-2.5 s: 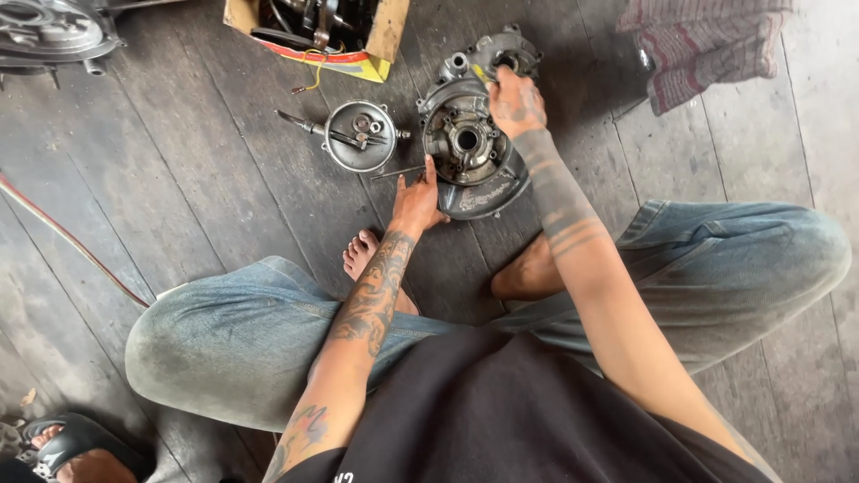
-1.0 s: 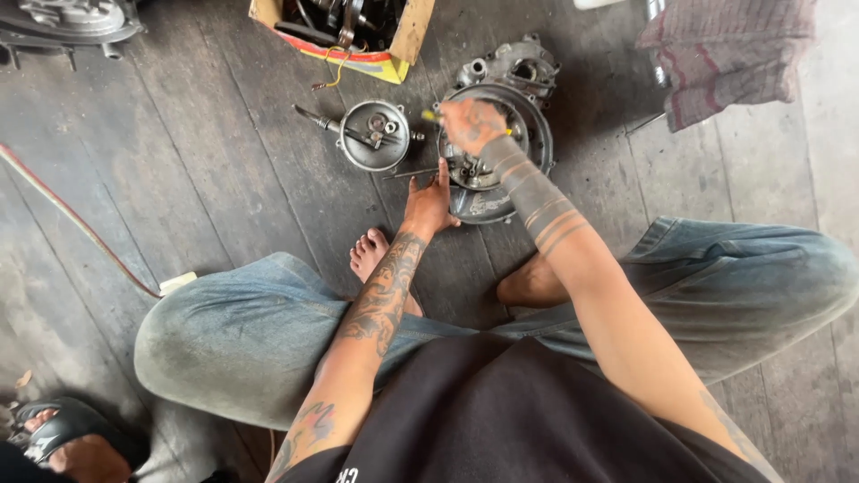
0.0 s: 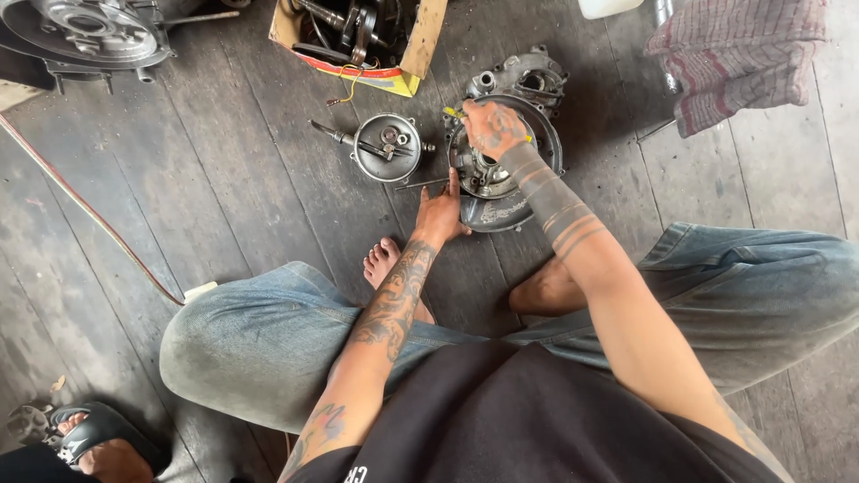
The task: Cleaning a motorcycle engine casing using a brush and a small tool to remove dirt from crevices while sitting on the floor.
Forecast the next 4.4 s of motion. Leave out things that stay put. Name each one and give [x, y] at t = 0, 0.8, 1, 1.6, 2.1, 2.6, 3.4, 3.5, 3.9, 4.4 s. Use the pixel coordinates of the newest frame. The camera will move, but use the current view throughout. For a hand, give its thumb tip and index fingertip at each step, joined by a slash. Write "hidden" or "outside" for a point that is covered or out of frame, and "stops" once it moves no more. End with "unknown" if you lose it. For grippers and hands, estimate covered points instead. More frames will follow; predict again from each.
yellow cleaning brush: [472, 121] [474, 118] [474, 115] [467, 123] [466, 125] [471, 113] [463, 110] [460, 127] [463, 132] [508, 105]
right hand: [456, 110]/[473, 123] [459, 123]/[468, 120] [462, 120]/[465, 112] [453, 112]/[466, 124] [462, 121]/[466, 113] [454, 101]/[471, 114] [447, 98]/[459, 106] [443, 112]/[457, 122] [453, 127]/[459, 119] [502, 107]/[510, 108]

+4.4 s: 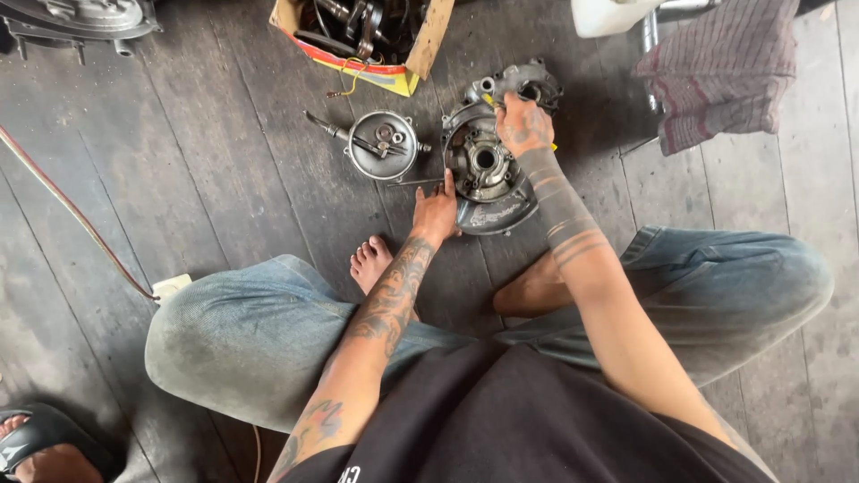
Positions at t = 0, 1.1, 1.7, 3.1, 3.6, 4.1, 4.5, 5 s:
metal engine casing: [494, 148] [496, 147] [498, 149] [495, 175] [500, 190] [504, 168] [493, 159] [482, 144]
yellow cleaning brush: [507, 114] [513, 124] [568, 125] [516, 234] [505, 247] [494, 232] [491, 221] [485, 210]
round metal cover with hose, holding small parts: [381, 145] [381, 145] [381, 145] [381, 145] [381, 145] [390, 125] [370, 126] [340, 130]
left hand: [456, 238]/[444, 176] [454, 237]/[442, 174] [454, 238]/[444, 174] [420, 203]/[413, 190] [420, 185]/[415, 173] [413, 154]/[408, 132] [377, 165]/[371, 157] [362, 175]/[351, 153]
right hand: [502, 115]/[509, 117] [508, 130]/[512, 130] [553, 122]/[558, 122] [508, 224]/[510, 229] [493, 239]/[491, 247] [483, 224]/[482, 230] [478, 211]/[480, 213] [475, 210]/[478, 213]

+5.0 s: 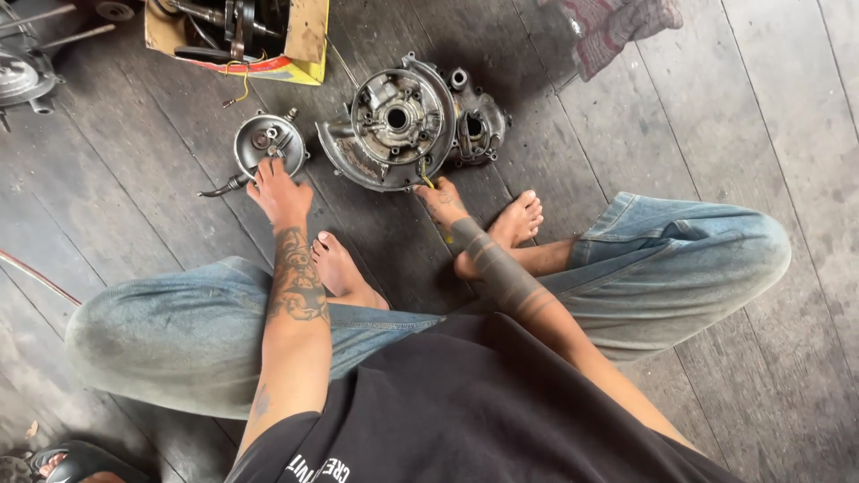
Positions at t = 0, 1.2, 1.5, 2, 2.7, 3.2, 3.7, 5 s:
metal engine casing: [411, 125] [397, 130] [389, 128] [385, 128] [384, 134] stops
yellow cleaning brush: [431, 189] [481, 137] [467, 137] [465, 124] [467, 123] [467, 114] stops
left hand: [303, 184]/[286, 166] [393, 193]/[386, 163] [404, 189]/[391, 157] [409, 195]/[402, 152] [407, 201]/[404, 155] stops
right hand: [420, 192]/[427, 194] [488, 179]/[488, 140] [472, 177]/[475, 139] [461, 146]/[470, 122] [458, 134]/[469, 141] [460, 123]/[467, 129] stops

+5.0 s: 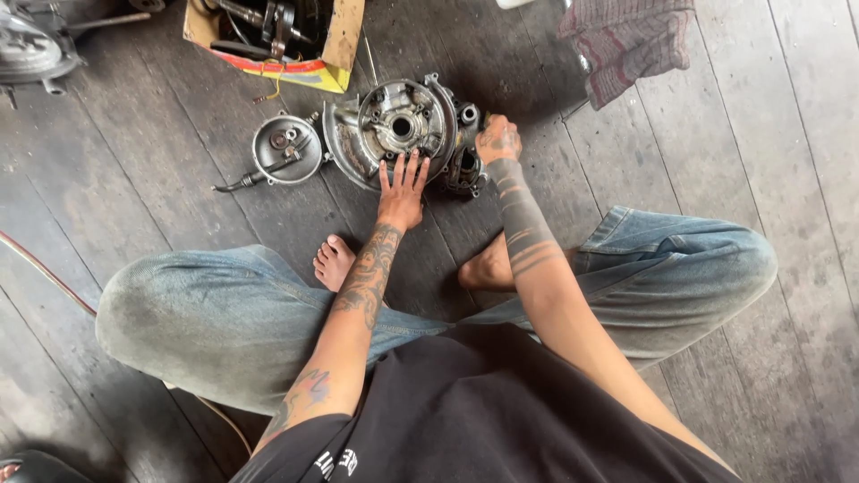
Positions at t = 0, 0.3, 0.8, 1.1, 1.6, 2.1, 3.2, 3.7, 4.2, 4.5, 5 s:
yellow cleaning brush: [487, 123] [488, 126] [486, 126] [487, 129] [488, 124] [488, 122] [489, 126] [536, 137] [494, 133] [492, 134] [495, 123]
right hand: [480, 130]/[487, 132] [487, 134]/[492, 135] [478, 136]/[486, 135] [478, 137]/[486, 137] [480, 135]/[485, 134] [482, 135]/[485, 138] [487, 136]/[490, 134] [535, 131]/[532, 121] [496, 138]/[496, 134] [495, 141]/[494, 144] [497, 138]/[495, 137]

